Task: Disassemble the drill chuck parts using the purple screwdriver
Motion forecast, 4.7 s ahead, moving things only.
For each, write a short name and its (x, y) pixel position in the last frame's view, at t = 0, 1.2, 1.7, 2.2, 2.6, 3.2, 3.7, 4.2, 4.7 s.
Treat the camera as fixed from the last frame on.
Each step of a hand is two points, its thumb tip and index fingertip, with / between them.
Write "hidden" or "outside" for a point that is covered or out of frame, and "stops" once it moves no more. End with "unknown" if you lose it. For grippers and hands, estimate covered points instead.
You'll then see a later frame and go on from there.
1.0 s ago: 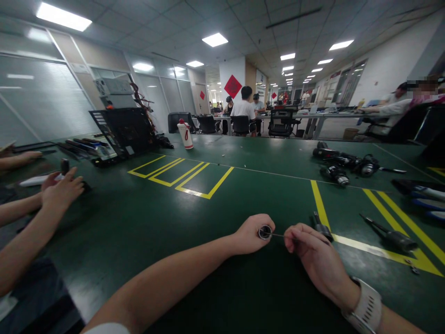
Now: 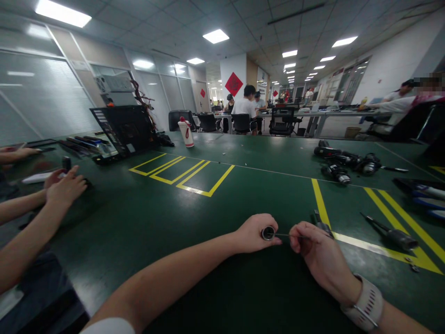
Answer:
purple screwdriver: (300, 238) (319, 218) (358, 208) (357, 207) (299, 234) (289, 242) (316, 227) (301, 238) (305, 235)
dark drill chuck with short shank: (268, 233) (285, 231) (325, 220) (316, 216) stops
dark drill chuck with short shank: (322, 224) (317, 219) (345, 213) (342, 210) (284, 240) (269, 246) (262, 231) (260, 227) (255, 221)
left hand: (282, 247)/(275, 236) (291, 243)/(293, 231) (327, 228)/(330, 217) (345, 274)/(342, 263) (282, 286)/(290, 283) (272, 258)/(283, 239) (263, 258)/(282, 238) (261, 241)/(276, 229) (259, 232)/(261, 210)
right hand: (295, 226)/(297, 237) (311, 222)/(317, 221) (340, 205)/(344, 208) (337, 202)/(343, 204) (280, 227)/(289, 233) (277, 239)/(275, 239) (303, 214)/(303, 230) (283, 235)/(294, 256) (299, 221)/(299, 240)

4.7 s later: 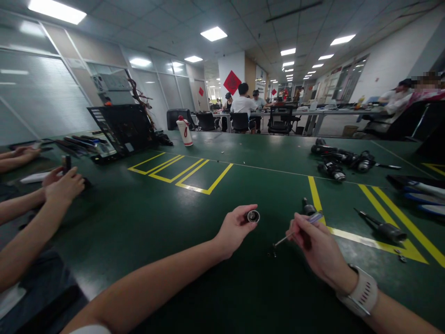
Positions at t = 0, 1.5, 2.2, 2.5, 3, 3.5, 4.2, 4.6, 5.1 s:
purple screwdriver: (299, 228) (293, 279) (296, 276) (295, 274) (293, 273) (313, 248) (295, 241) (292, 236) (301, 240)
dark drill chuck with short shank: (252, 216) (259, 232) (259, 232) (258, 233) (258, 234) (256, 233) (256, 231) stops
left hand: (255, 226)/(258, 206) (262, 240)/(268, 224) (259, 239)/(267, 225) (259, 238)/(266, 228) (260, 239)/(266, 229) (260, 235)/(263, 224) (258, 233)/(262, 222) stops
right hand: (293, 215)/(293, 233) (282, 272)/(273, 275) (282, 271)/(273, 274) (282, 270)/(275, 273) (282, 269)/(274, 271) (291, 244)/(295, 263) (281, 238)/(286, 253) (279, 236)/(284, 249) (285, 234)/(287, 248)

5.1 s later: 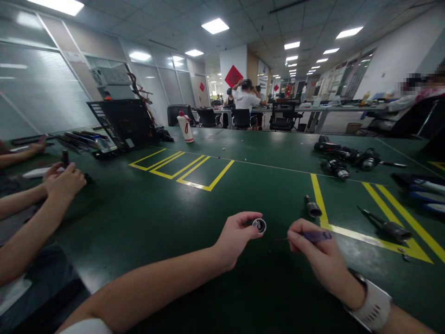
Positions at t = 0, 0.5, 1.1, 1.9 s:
purple screwdriver: (304, 238) (286, 234) (288, 233) (292, 245)
right hand: (287, 232)/(290, 246) (276, 231)/(276, 241) (280, 225)/(284, 235) (280, 245)/(272, 243)

